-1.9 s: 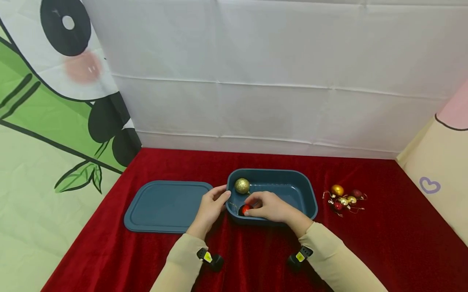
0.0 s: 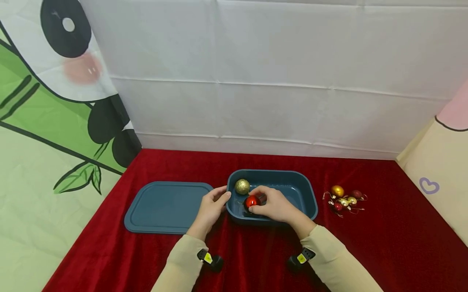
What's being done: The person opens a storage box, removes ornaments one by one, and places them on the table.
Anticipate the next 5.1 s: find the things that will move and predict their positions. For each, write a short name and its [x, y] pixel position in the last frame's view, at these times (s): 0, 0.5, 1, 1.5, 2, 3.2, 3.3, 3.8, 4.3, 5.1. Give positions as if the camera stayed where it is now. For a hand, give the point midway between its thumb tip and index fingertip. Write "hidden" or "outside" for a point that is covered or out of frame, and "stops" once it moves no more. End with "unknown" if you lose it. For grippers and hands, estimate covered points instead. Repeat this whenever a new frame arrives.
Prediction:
large shiny red ball ornament: [252, 203] [254, 200] [260, 197] [266, 197] [279, 198] [302, 195] [307, 193] [329, 186] [342, 184] [360, 185]
right hand: [243, 202] [244, 199] [251, 196] [258, 195] [270, 196] [294, 193] [299, 191] [320, 185] [334, 182] [350, 182]

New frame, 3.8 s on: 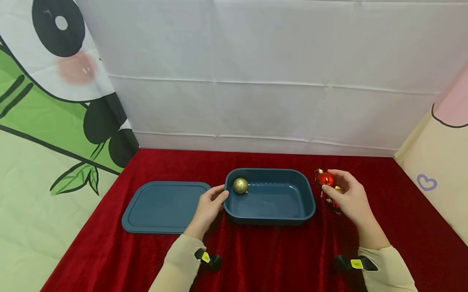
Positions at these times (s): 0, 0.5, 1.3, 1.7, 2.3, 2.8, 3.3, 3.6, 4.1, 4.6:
large shiny red ball ornament: [326, 180] [339, 177] [356, 178] [366, 183] [368, 192] [364, 197] [363, 199] stops
right hand: [318, 179] [331, 176] [346, 176] [358, 180] [359, 189] [355, 195] [355, 195] [356, 191] [354, 184] [337, 180]

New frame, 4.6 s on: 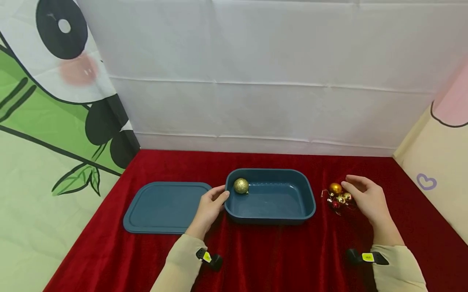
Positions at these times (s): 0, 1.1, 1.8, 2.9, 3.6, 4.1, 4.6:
right hand: [337, 179] [310, 180] [286, 185] [254, 186] [238, 184] [232, 185] [231, 187]

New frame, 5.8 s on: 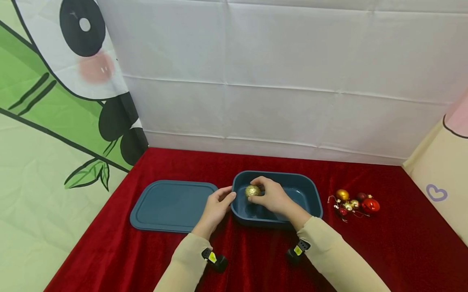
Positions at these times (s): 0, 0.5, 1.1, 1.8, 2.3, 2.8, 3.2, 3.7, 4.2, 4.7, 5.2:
large glittery gold ball ornament: [253, 192] [258, 193] [261, 192] [268, 193] [273, 194] [276, 195] [279, 192] [299, 188] [317, 187] [329, 192] [339, 196]
right hand: [243, 190] [247, 190] [251, 191] [259, 191] [264, 192] [267, 193] [270, 190] [289, 186] [308, 184] [321, 188] [332, 192]

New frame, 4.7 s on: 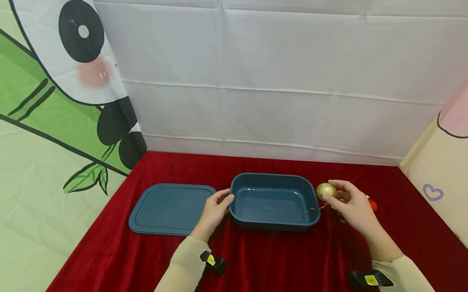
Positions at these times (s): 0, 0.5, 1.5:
large glittery gold ball ornament: [326, 192] [336, 196] [361, 203]
right hand: [318, 189] [329, 192] [355, 200]

